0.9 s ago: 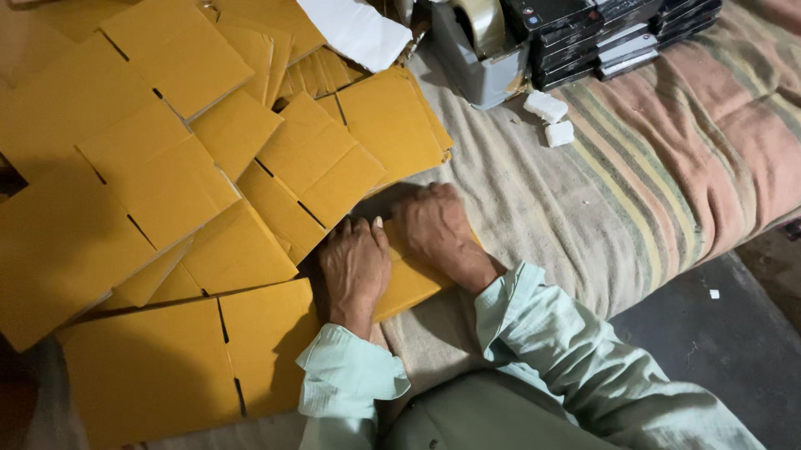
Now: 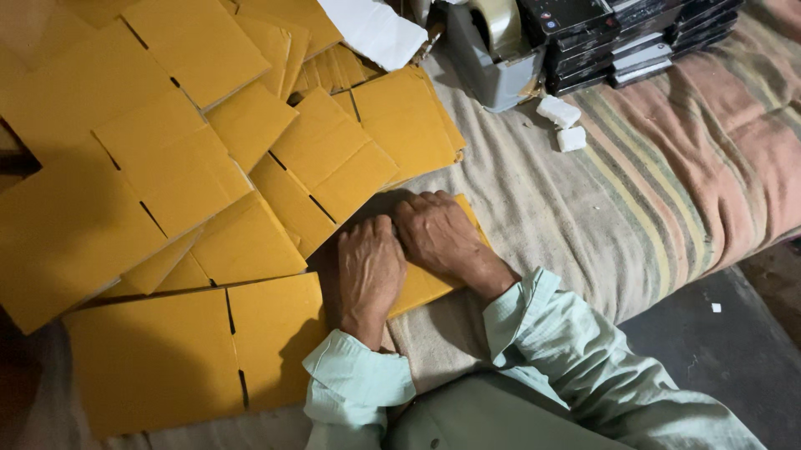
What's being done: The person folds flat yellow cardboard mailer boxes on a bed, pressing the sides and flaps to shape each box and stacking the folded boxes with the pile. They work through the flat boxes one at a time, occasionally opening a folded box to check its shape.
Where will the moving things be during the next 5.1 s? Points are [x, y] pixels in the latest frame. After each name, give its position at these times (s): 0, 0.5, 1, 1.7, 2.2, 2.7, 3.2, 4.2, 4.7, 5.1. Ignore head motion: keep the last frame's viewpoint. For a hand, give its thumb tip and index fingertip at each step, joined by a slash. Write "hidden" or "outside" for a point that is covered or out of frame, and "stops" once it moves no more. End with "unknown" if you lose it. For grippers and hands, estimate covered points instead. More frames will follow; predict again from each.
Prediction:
folded yellow cardboard box: [419, 265] [417, 264] [414, 267] hidden hidden hidden hidden [404, 249] [414, 248] [406, 260]
left hand: [394, 234]/[387, 231] [393, 232]/[387, 231] [388, 234]/[379, 232] [401, 222]/[391, 217] [405, 239]/[394, 234] [409, 247]/[398, 244] [412, 249]/[401, 248] [376, 208]/[369, 215] [383, 233]/[365, 216] [382, 222]/[365, 219]
right hand: [396, 229]/[408, 221] [395, 227]/[407, 221] [389, 227]/[401, 223] [420, 227]/[408, 202] [424, 230]/[430, 222] [426, 235]/[430, 225] [430, 240]/[430, 226] [387, 226]/[388, 206] [434, 213]/[437, 192] [412, 225]/[419, 210]

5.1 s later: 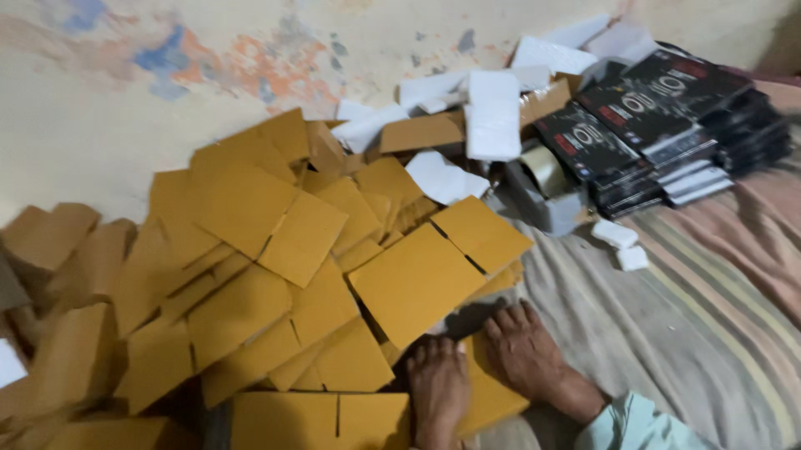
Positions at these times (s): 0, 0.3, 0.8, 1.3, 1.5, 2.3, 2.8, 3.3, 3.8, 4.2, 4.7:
folded yellow cardboard box: [482, 381] [490, 383] [492, 368] [487, 373] [478, 372] [476, 375] [471, 372] [487, 369] [489, 379] [493, 403] hidden
yellow cardboard mailer box: [436, 269] [436, 269] [436, 269] [436, 269] [436, 269] [436, 269] [436, 269] [436, 269] [436, 269] [436, 269] [466, 275]
left hand: [459, 345]/[446, 341] [479, 384]/[459, 347] [474, 394]/[454, 357] [495, 439]/[456, 365] [499, 433]/[455, 373] [490, 426]/[452, 375] [448, 402]/[434, 371] [435, 395]/[421, 370] [437, 408]/[418, 371] [410, 411]/[430, 379] [434, 326]/[438, 315]
right hand: [484, 349]/[491, 335] [479, 371]/[476, 328] [474, 389]/[469, 342] [485, 436]/[462, 351] [490, 430]/[460, 339] [490, 422]/[483, 334] [509, 415]/[491, 319] [459, 440]/[434, 353] [511, 354]/[531, 318] [543, 380]/[531, 358] outside

